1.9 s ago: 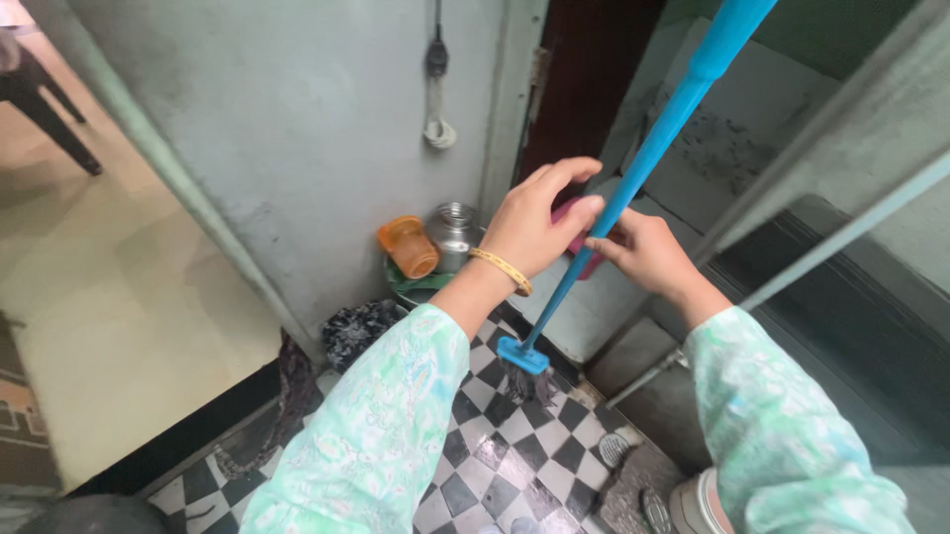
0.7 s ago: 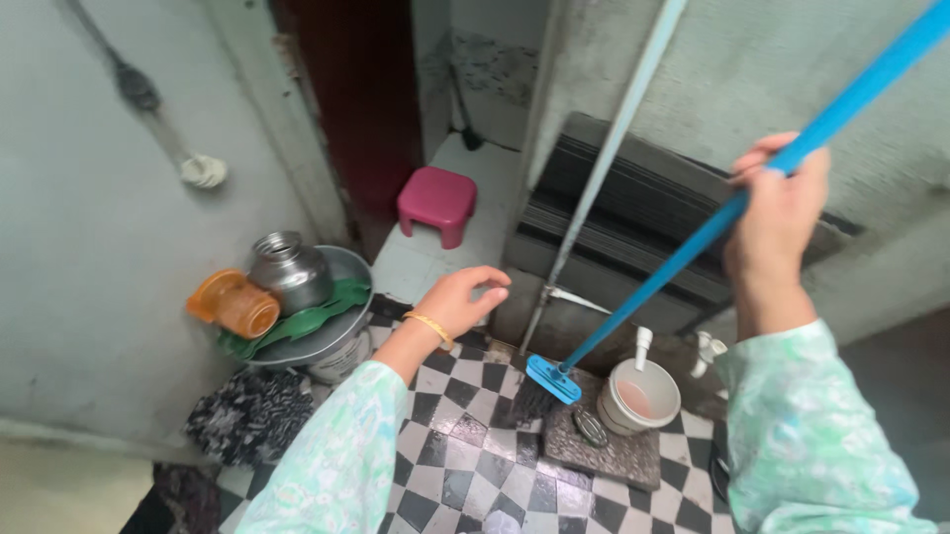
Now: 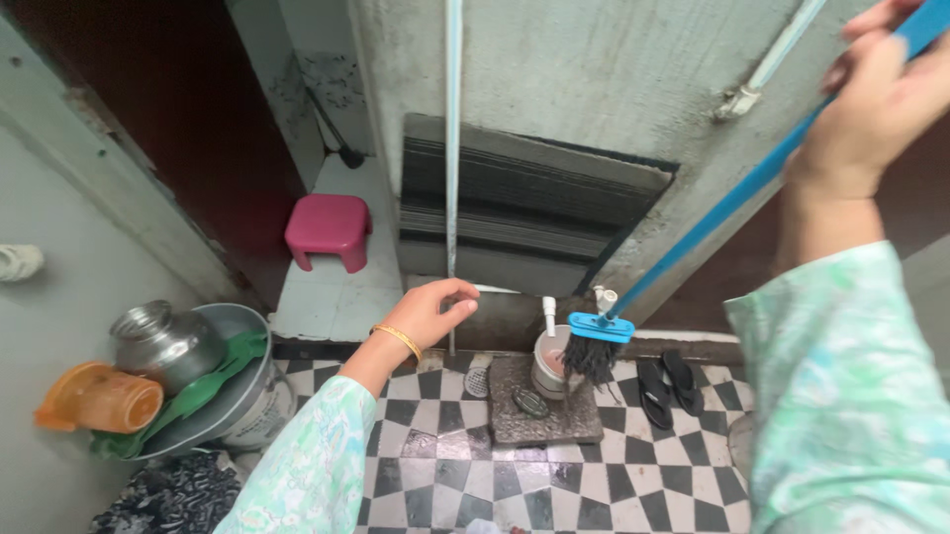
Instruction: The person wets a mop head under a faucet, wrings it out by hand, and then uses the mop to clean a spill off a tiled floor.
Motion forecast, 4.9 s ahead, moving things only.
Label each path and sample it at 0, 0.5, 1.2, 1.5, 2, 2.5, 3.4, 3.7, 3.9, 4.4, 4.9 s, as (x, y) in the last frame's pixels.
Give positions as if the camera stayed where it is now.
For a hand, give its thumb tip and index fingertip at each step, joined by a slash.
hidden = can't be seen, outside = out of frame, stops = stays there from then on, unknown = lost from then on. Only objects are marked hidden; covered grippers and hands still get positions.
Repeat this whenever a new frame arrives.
blue-handled mop: (735, 200) (627, 306) (622, 304) (630, 322) (632, 304) (633, 297) (637, 288) (645, 290) (644, 301) (635, 307) (654, 309)
left hand: (476, 305)/(476, 292) (571, 323)/(570, 309) (616, 325)/(611, 306) (624, 321)/(620, 298) (634, 320)/(632, 300) (629, 325)/(626, 306) (681, 295)/(670, 241) (683, 285)/(684, 256) (674, 300)/(678, 281) (674, 290)/(676, 278) (687, 306)/(687, 289)
right hand: (860, 42)/(858, 37) (641, 277)/(641, 272) (622, 296)/(624, 287) (632, 310)/(635, 301) (632, 295)/(635, 285) (636, 284)/(640, 275) (637, 290)/(641, 281) (627, 309)/(627, 302) (620, 315)/(622, 315) (616, 319)/(625, 319) (629, 329)/(634, 307)

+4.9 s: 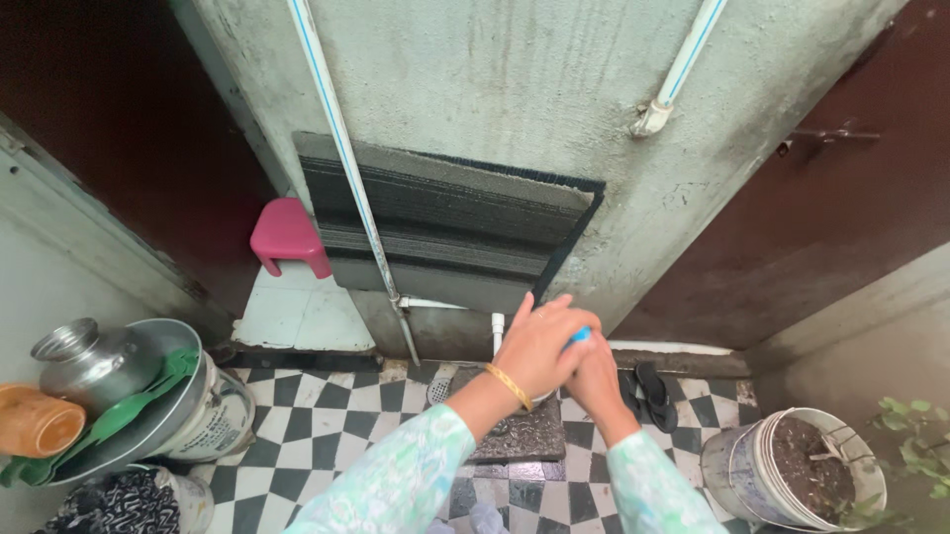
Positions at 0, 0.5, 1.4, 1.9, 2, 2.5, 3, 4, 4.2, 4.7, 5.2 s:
blue-handled mop: (570, 344) (568, 345) (570, 325) (578, 341) (584, 352) (575, 350) (552, 334) (576, 361) (575, 354) (580, 360) (574, 367)
left hand: (587, 347)/(589, 328) (581, 348)/(586, 330) (602, 313)/(616, 303) (594, 338)/(610, 329) (601, 352)/(613, 344) (593, 359)/(598, 345) (575, 329)/(563, 316) (598, 369)/(607, 343) (605, 376)/(596, 346) (605, 366)/(595, 345) (593, 377)/(585, 361)
right hand: (558, 360)/(562, 336) (553, 359)/(560, 350) (567, 333)/(569, 318) (557, 348)/(565, 335) (562, 356)/(569, 339) (557, 367)/(565, 360) (547, 354)/(551, 342) (557, 376)/(560, 359) (559, 368)/(564, 351) (559, 382)/(564, 368) (550, 384)/(556, 370)

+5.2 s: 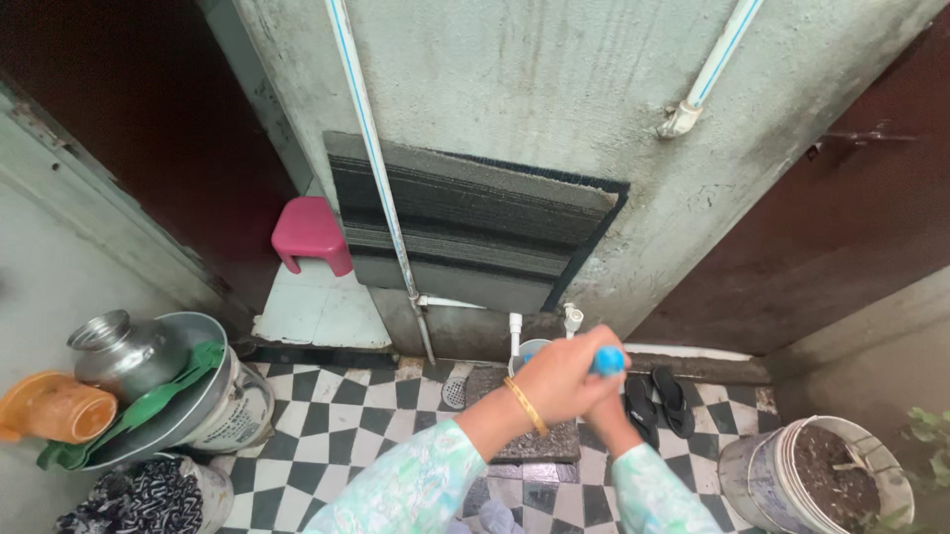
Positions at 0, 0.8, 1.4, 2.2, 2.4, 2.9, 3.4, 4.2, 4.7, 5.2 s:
blue-handled mop: (591, 363) (626, 271) (549, 270) (505, 355) (498, 353) (521, 390) (504, 368) (501, 372) (483, 384) (496, 376)
left hand: (613, 372)/(605, 355) (514, 380)/(512, 293) (329, 401)/(338, 361) (428, 402)/(436, 371) (437, 408)/(443, 379) (433, 409)/(439, 379) (439, 414)/(446, 386) (446, 401)/(453, 375) (442, 403)/(449, 380) (435, 403)/(442, 382)
right hand: (565, 381)/(571, 367) (624, 243)/(640, 233) (624, 116)/(660, 89) (512, 285)/(516, 281) (499, 309)/(499, 303) (530, 338)/(525, 332) (525, 314)/(522, 310) (513, 315)/(513, 307) (495, 327)/(492, 324) (493, 334)/(495, 332)

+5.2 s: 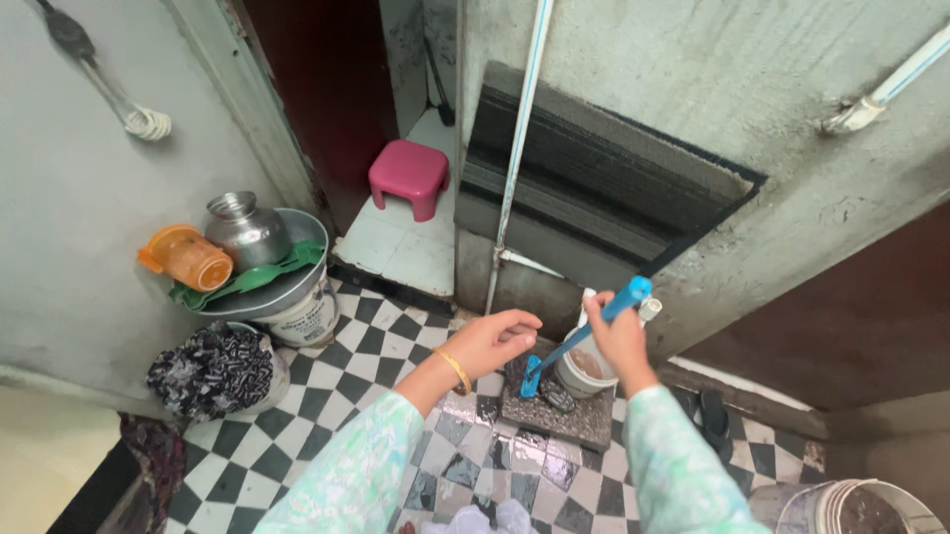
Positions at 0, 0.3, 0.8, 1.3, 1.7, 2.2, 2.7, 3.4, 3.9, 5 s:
blue-handled mop: (579, 335) (580, 332) (591, 333) (588, 332) (597, 312) (595, 323) (591, 325) (559, 318) (572, 317) (584, 368)
left hand: (529, 337)/(536, 322) (531, 344)/(537, 327) (531, 343)/(537, 326) (528, 347)/(535, 330) (523, 345)/(529, 328) (512, 349)/(519, 333) (510, 347)/(517, 331) (605, 283)/(586, 295) (628, 279)/(611, 277) (611, 380)/(612, 356)
right hand: (587, 294)/(588, 295) (598, 297)/(610, 301) (603, 318)/(611, 309) (588, 323)/(598, 309) (619, 289)/(624, 287) (613, 284)/(621, 282) (609, 297)/(614, 293) (604, 388)/(614, 360) (645, 427)/(648, 408) (565, 382)/(572, 362)

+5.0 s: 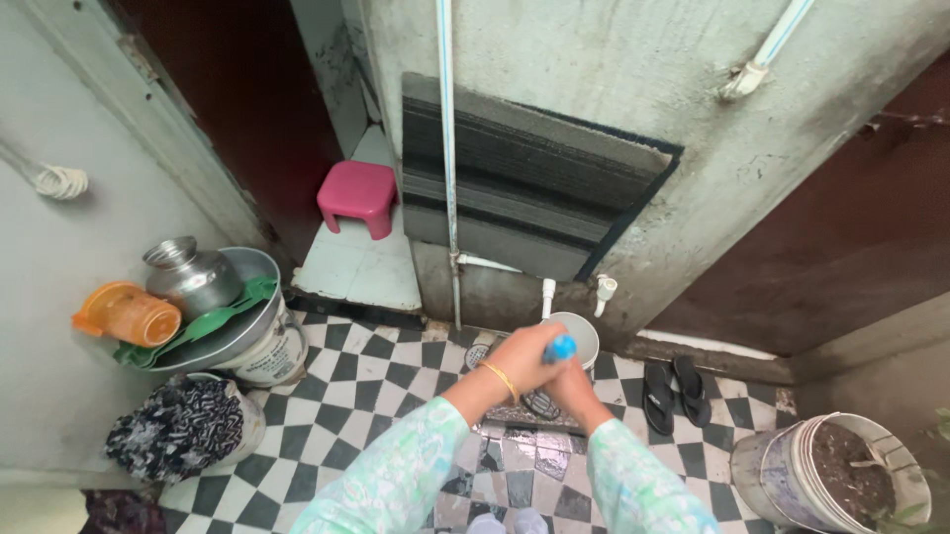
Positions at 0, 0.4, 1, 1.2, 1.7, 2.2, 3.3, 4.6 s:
blue-handled mop: (546, 357) (534, 360) (543, 335) (547, 334) (559, 322) (537, 332) (551, 310) (571, 244)
left hand: (570, 365)/(567, 342) (550, 361)/(557, 337) (568, 349)/(566, 317) (562, 336)/(566, 304) (597, 320)/(587, 299) (580, 317)/(564, 315) (592, 291)/(580, 293) (604, 216)/(586, 224)
right hand: (533, 374)/(537, 353) (534, 361)/(531, 341) (535, 354)/(541, 347) (532, 351)/(539, 339) (537, 333)/(549, 310) (527, 338)/(537, 321) (530, 318)/(543, 298) (538, 277)/(543, 261)

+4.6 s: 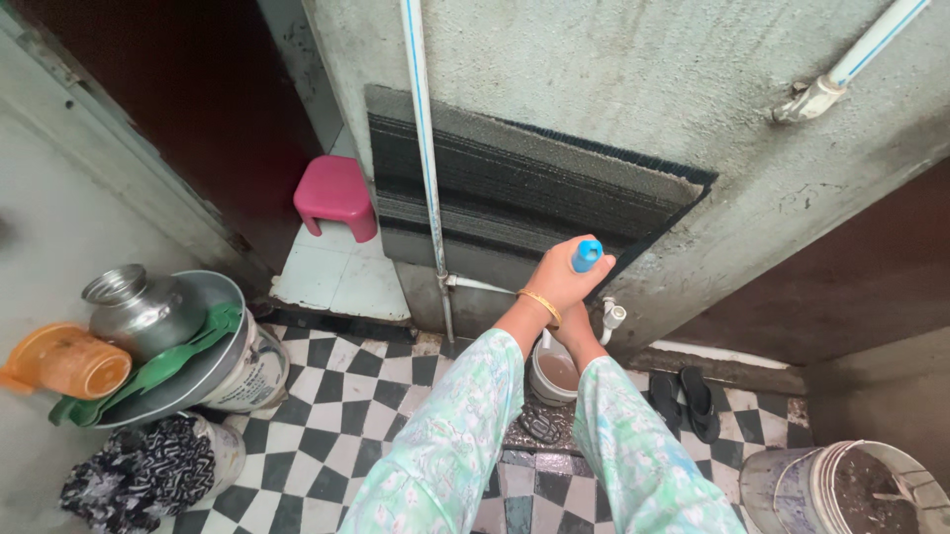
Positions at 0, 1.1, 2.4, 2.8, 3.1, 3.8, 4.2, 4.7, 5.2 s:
blue-handled mop: (573, 277) (571, 401) (545, 385) (535, 367) (546, 371) (543, 377) (539, 365) (536, 377) (551, 368)
left hand: (612, 258)/(591, 265) (640, 412)/(620, 401) (596, 382)/(584, 369) (570, 363)/(564, 355) (580, 367)/(578, 362) (575, 374)/(570, 365) (584, 359)/(563, 357) (570, 375)/(558, 374) (586, 367)/(572, 362)
right hand: (536, 307)/(541, 288) (541, 381)/(545, 363) (518, 380)/(536, 349) (536, 381)/(540, 379) (535, 384)/(540, 378) (529, 395)/(539, 378) (499, 368)/(508, 345) (505, 377)/(509, 361) (515, 363)/(520, 348)

